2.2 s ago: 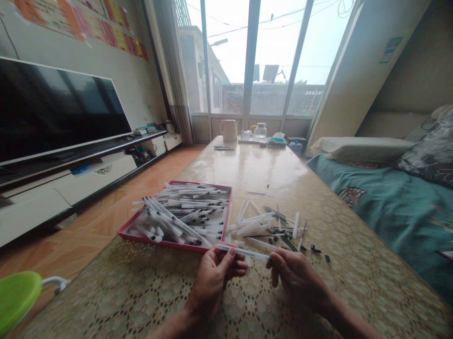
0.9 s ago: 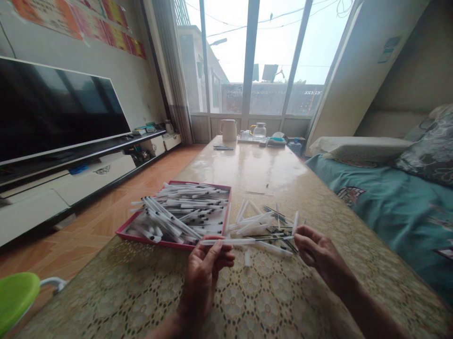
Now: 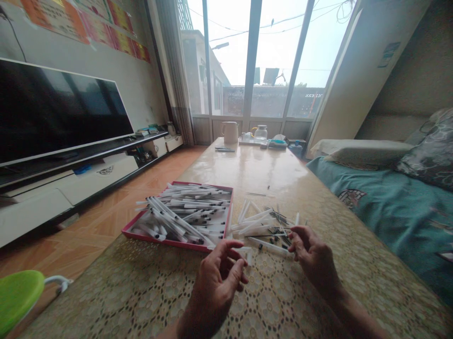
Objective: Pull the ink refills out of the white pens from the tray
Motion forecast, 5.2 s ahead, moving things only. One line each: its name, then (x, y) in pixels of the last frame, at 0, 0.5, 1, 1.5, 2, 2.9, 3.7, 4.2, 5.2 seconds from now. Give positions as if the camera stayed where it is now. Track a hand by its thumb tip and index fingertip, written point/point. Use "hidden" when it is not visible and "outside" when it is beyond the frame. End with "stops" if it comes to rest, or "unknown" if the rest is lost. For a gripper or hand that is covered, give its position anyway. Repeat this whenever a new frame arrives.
white pen barrel: hidden hidden hidden hidden (264, 255) (258, 269) (277, 236) (263, 261) (248, 253)
left hand: (247, 262)/(247, 250) (194, 246)/(197, 244) (194, 217)/(197, 216) (212, 214)/(216, 213) (262, 258)/(266, 258) (251, 272)/(244, 277) (238, 243)/(236, 253) (265, 267)/(263, 259) (243, 249)/(244, 251)
right hand: (292, 234)/(290, 231) (288, 239)/(285, 236) (285, 242)/(283, 238) (283, 241)/(280, 239) (270, 259)/(271, 264) (265, 275)/(275, 280) (280, 241)/(285, 252) (267, 265)/(270, 274) (275, 257)/(279, 267)

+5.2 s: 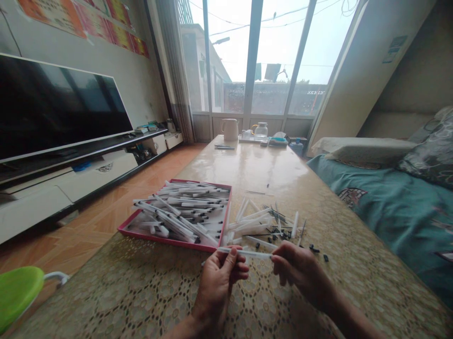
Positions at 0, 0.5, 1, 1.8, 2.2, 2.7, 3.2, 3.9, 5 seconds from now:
white pen barrel: (245, 252) (245, 253) (244, 252) (244, 252) (244, 251) (242, 249) (234, 244) (237, 247) (238, 247)
thin ink refill: hidden hidden hidden hidden hidden hidden (278, 239) (282, 222) hidden
left hand: (240, 249)/(241, 250) (239, 246)/(239, 249) (239, 247)/(240, 249) (239, 247)/(239, 249) (239, 247)/(240, 249) (237, 245)/(236, 248) (233, 243)/(230, 243) (244, 253)/(229, 232) (189, 201)/(192, 199)
right hand: (273, 257)/(276, 267) (273, 255)/(277, 270) (272, 258)/(272, 266) (272, 255)/(273, 271) (272, 255)/(274, 271) (271, 255)/(274, 257) (299, 233)/(303, 239) (289, 230)/(285, 224) (294, 234)/(290, 227)

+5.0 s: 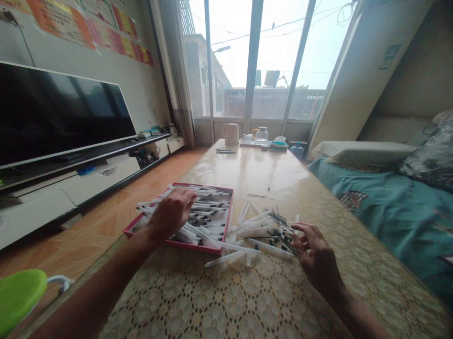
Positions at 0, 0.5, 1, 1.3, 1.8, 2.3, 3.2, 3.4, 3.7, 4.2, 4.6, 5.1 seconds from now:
white pen barrel: hidden (256, 263) (260, 277) (260, 277) (275, 248) (256, 266) (247, 253) stops
left hand: (193, 203)/(196, 202) (257, 263)/(251, 259) (256, 278)/(253, 283) (258, 277)/(250, 297) (239, 238)/(238, 226) (263, 268)/(264, 264) (242, 246)/(242, 249) stops
right hand: (295, 235)/(291, 229) (275, 268)/(274, 273) (267, 282)/(278, 291) (264, 284)/(275, 290) (280, 252)/(283, 262) (261, 273)/(262, 280) (274, 260)/(277, 270) (275, 255)/(277, 272) (274, 256)/(276, 271) stops

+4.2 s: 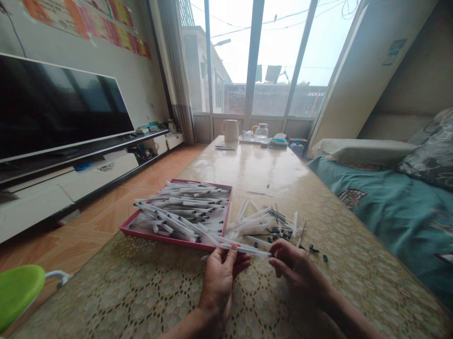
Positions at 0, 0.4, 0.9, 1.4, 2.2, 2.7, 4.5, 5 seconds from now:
white pen barrel: (245, 250) (245, 251) (245, 250) (245, 250) (242, 245) (237, 243) stops
thin ink refill: hidden hidden hidden hidden (281, 243) (283, 219) hidden hidden
left hand: (240, 245)/(239, 246) (239, 245)/(238, 246) (239, 245)/(239, 247) (240, 245)/(239, 247) (238, 243)/(236, 247) (244, 245)/(226, 228) unknown
right hand: (271, 257)/(273, 265) (272, 257)/(274, 267) (271, 257)/(275, 267) (272, 256)/(273, 267) (291, 238)/(295, 246) (293, 225)/(295, 221) (271, 240)/(277, 245) (263, 209)/(262, 211)

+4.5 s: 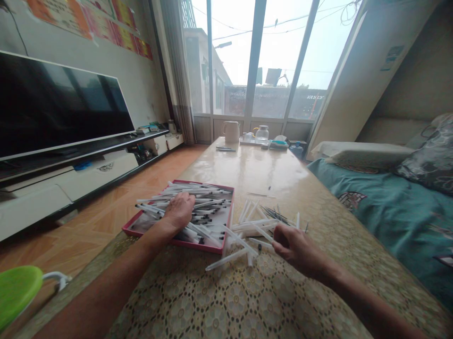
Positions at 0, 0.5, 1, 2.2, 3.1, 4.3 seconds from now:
white pen barrel: hidden (230, 212) (266, 279) (267, 258) (249, 257) (249, 257)
right hand: (275, 241)/(280, 247) (266, 211)/(265, 213) (267, 284)/(276, 292) (274, 268)/(274, 278) (279, 264)/(279, 281) (277, 268)/(276, 274)

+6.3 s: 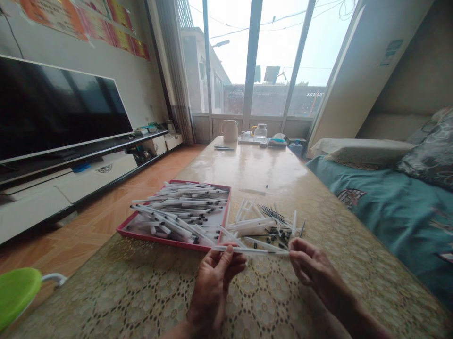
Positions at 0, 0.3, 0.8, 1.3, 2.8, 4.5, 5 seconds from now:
white pen barrel: (241, 250) (239, 246) (259, 299) (258, 302) (247, 243) (249, 278) hidden
thin ink refill: (279, 252) (314, 219) (272, 211) hidden hidden hidden hidden
left hand: (236, 249)/(234, 248) (237, 250)/(227, 237) (256, 271)/(254, 262) (253, 332)/(261, 319) (215, 248)/(218, 252) unknown
right hand: (288, 251)/(295, 258) (332, 230)/(339, 234) (284, 206)/(287, 208) (265, 260)/(268, 267) (261, 259)/(259, 250) (295, 251)/(295, 263) (283, 250)/(281, 266)

